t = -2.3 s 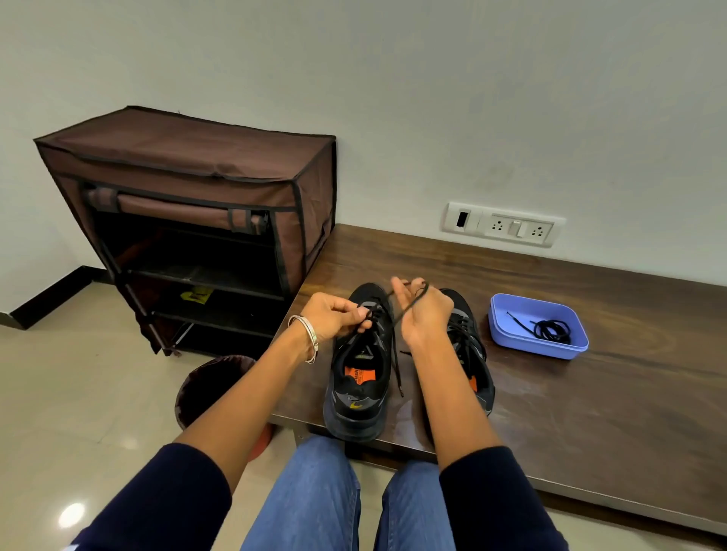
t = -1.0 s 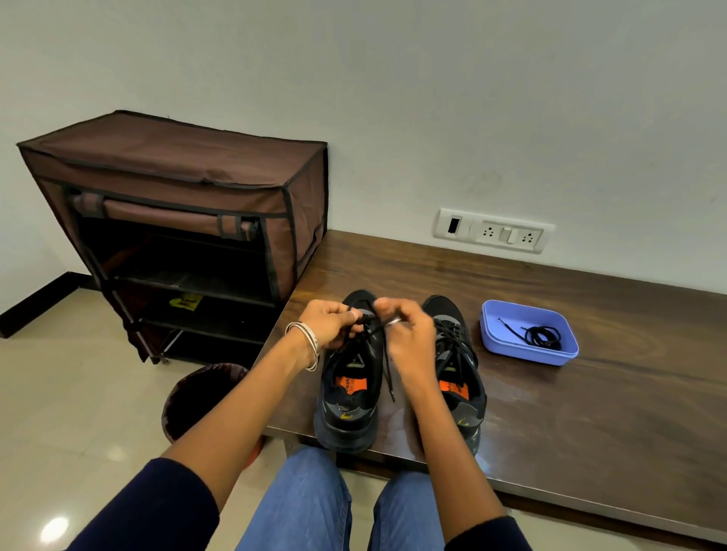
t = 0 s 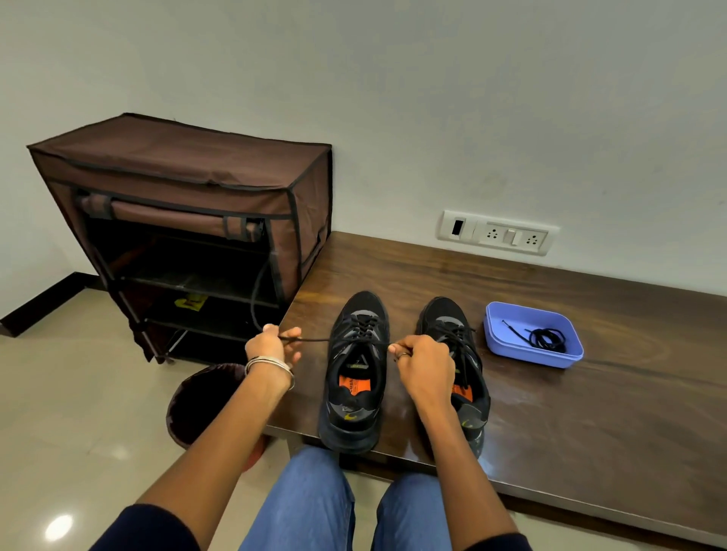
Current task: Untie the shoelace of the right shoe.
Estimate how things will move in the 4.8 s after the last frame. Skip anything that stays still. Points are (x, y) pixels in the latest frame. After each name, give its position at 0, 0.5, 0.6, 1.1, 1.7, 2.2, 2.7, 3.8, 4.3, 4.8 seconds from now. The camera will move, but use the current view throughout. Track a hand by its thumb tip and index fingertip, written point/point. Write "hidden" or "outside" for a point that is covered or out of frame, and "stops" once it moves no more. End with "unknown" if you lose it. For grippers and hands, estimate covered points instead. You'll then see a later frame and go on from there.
left hand: (276, 331)/(287, 332) (333, 340)/(324, 326) (336, 343)/(333, 344) (341, 300)/(353, 305) (355, 319)/(356, 314) (363, 323)/(361, 305) (361, 329)/(361, 328) (358, 319)/(356, 329) (325, 321)/(334, 330) (348, 358)/(330, 332)
right hand: (395, 344)/(389, 348) (381, 337)/(381, 346) (381, 334)/(385, 348) (385, 307)/(366, 314) (376, 319)/(379, 321) (363, 331)/(357, 313) (370, 317)/(369, 314) (351, 340)/(364, 336) (393, 340)/(387, 349) (365, 368)/(384, 355)

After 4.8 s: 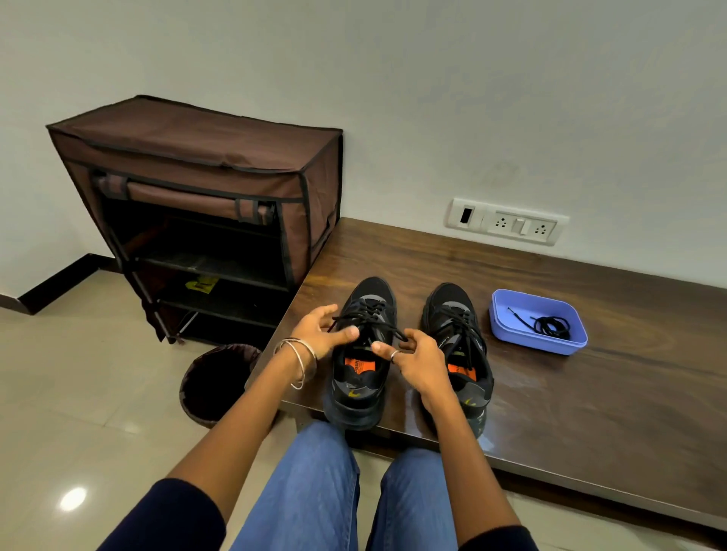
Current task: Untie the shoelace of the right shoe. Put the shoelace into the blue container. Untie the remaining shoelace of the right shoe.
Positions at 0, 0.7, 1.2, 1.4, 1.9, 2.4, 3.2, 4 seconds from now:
black sneaker with orange insole: (459, 358) (454, 360) (443, 374) stops
black shoelace: (367, 322) (351, 316) stops
black shoelace: (458, 324) (458, 324) (452, 340) (457, 338) (464, 330) (470, 341) (440, 317) (479, 339)
left hand: (356, 338)/(338, 313) (373, 323)/(381, 320) (449, 352)/(434, 336) (453, 354)/(438, 336) (445, 356)/(440, 337) (441, 348)/(447, 336) (419, 245)/(434, 269) (446, 366)/(426, 323)
right hand: (372, 347)/(391, 336) (447, 351)/(453, 348) (478, 375)/(462, 365) (489, 357)/(475, 337) (508, 315)/(494, 306) (492, 324)/(495, 320) (463, 365)/(463, 318) (527, 338)/(567, 324)

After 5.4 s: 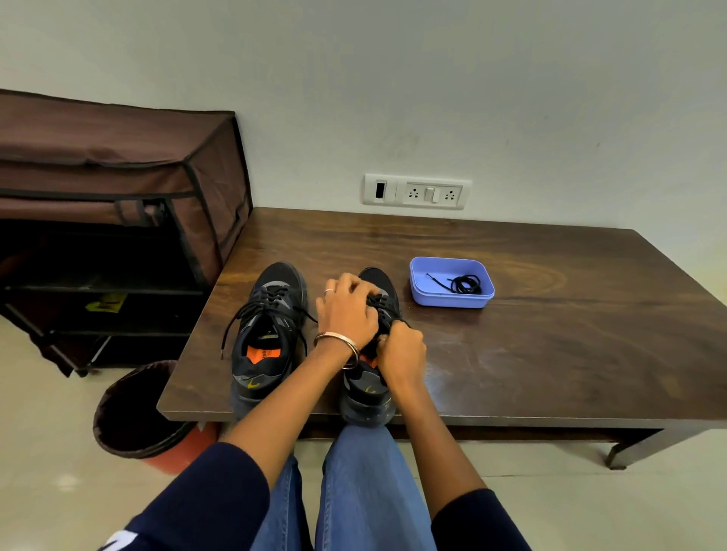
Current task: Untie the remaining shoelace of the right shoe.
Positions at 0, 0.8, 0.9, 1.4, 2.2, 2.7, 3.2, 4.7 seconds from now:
black shoelace: (383, 309) (373, 312) (379, 310) (374, 307) (380, 312) (361, 315) (369, 310) (366, 309)
left hand: (369, 308)/(378, 297) (371, 305)/(370, 301) (373, 328)/(372, 318) (356, 281)/(363, 286) (376, 325)/(372, 324) (336, 307)/(312, 297) (362, 323)/(351, 322) (350, 326)/(351, 326)
right hand: (388, 334)/(391, 338) (389, 339)/(390, 344) (387, 339)/(389, 343) (388, 339)/(390, 341) (388, 338)/(388, 344) (391, 342)/(391, 339) (379, 325)/(378, 314) (376, 319)/(373, 319)

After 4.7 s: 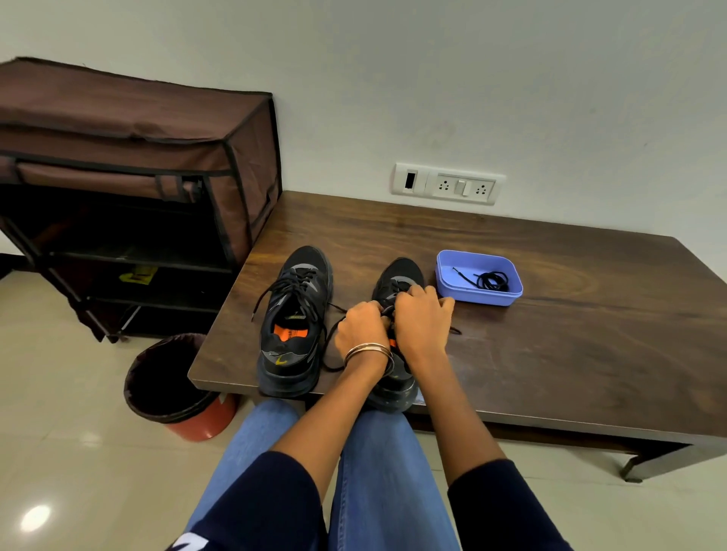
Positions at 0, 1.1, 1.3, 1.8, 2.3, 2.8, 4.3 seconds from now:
black shoelace: (393, 296) (392, 301) (395, 305) (406, 307) (401, 297) (415, 303) (411, 300)
left hand: (376, 312)/(377, 313) (381, 319)/(375, 296) (380, 318)/(372, 293) (382, 317)/(380, 284) (378, 313)/(375, 285) (402, 303)/(405, 296) (399, 294)/(403, 282)
right hand: (402, 308)/(399, 307) (401, 319)/(402, 310) (419, 316)/(411, 317) (434, 311)/(450, 299) (420, 311)/(424, 322) (421, 321)/(419, 326) (417, 325)/(419, 328)

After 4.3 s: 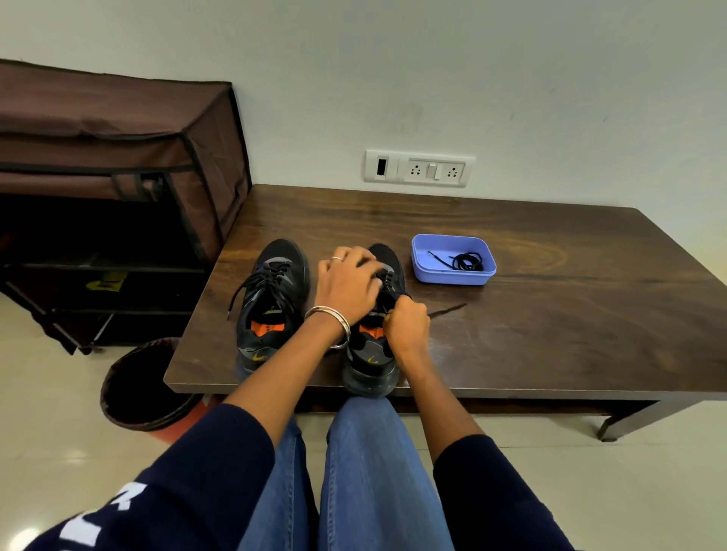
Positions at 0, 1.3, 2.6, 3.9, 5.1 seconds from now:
black shoelace: (387, 285) (385, 289) (372, 288) (386, 288) (369, 284)
left hand: (374, 281)/(378, 268) (380, 291)/(381, 290) (343, 287)/(354, 289) (360, 297)/(350, 295) (358, 299)/(352, 300)
right hand: (395, 310)/(397, 312) (397, 310)/(400, 311) (397, 313)/(399, 315) (414, 291)/(404, 293) (381, 292)/(380, 284)

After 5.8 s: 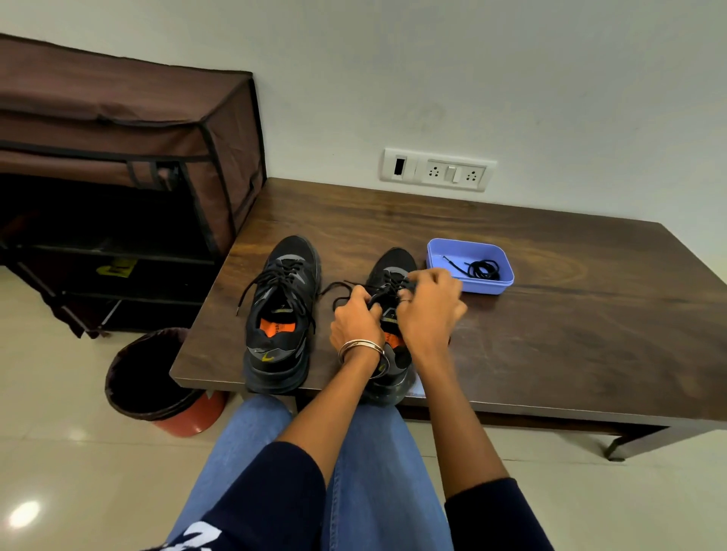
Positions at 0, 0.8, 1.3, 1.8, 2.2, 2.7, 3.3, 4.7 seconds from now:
black shoelace: (389, 289) (387, 289) (401, 297) (403, 294) (408, 297) (400, 290) (403, 290) (392, 288)
left hand: (373, 301)/(367, 305) (373, 302)/(367, 304) (374, 303)/(367, 305) (391, 286)/(396, 280) (395, 285)/(397, 282) (380, 275)/(396, 267) (387, 280)/(399, 291) (390, 262)/(391, 265)
right hand: (406, 295)/(411, 282) (395, 297)/(401, 285) (467, 297)/(481, 290) (405, 311)/(410, 309) (412, 311)/(414, 309) (403, 319)/(408, 322) stops

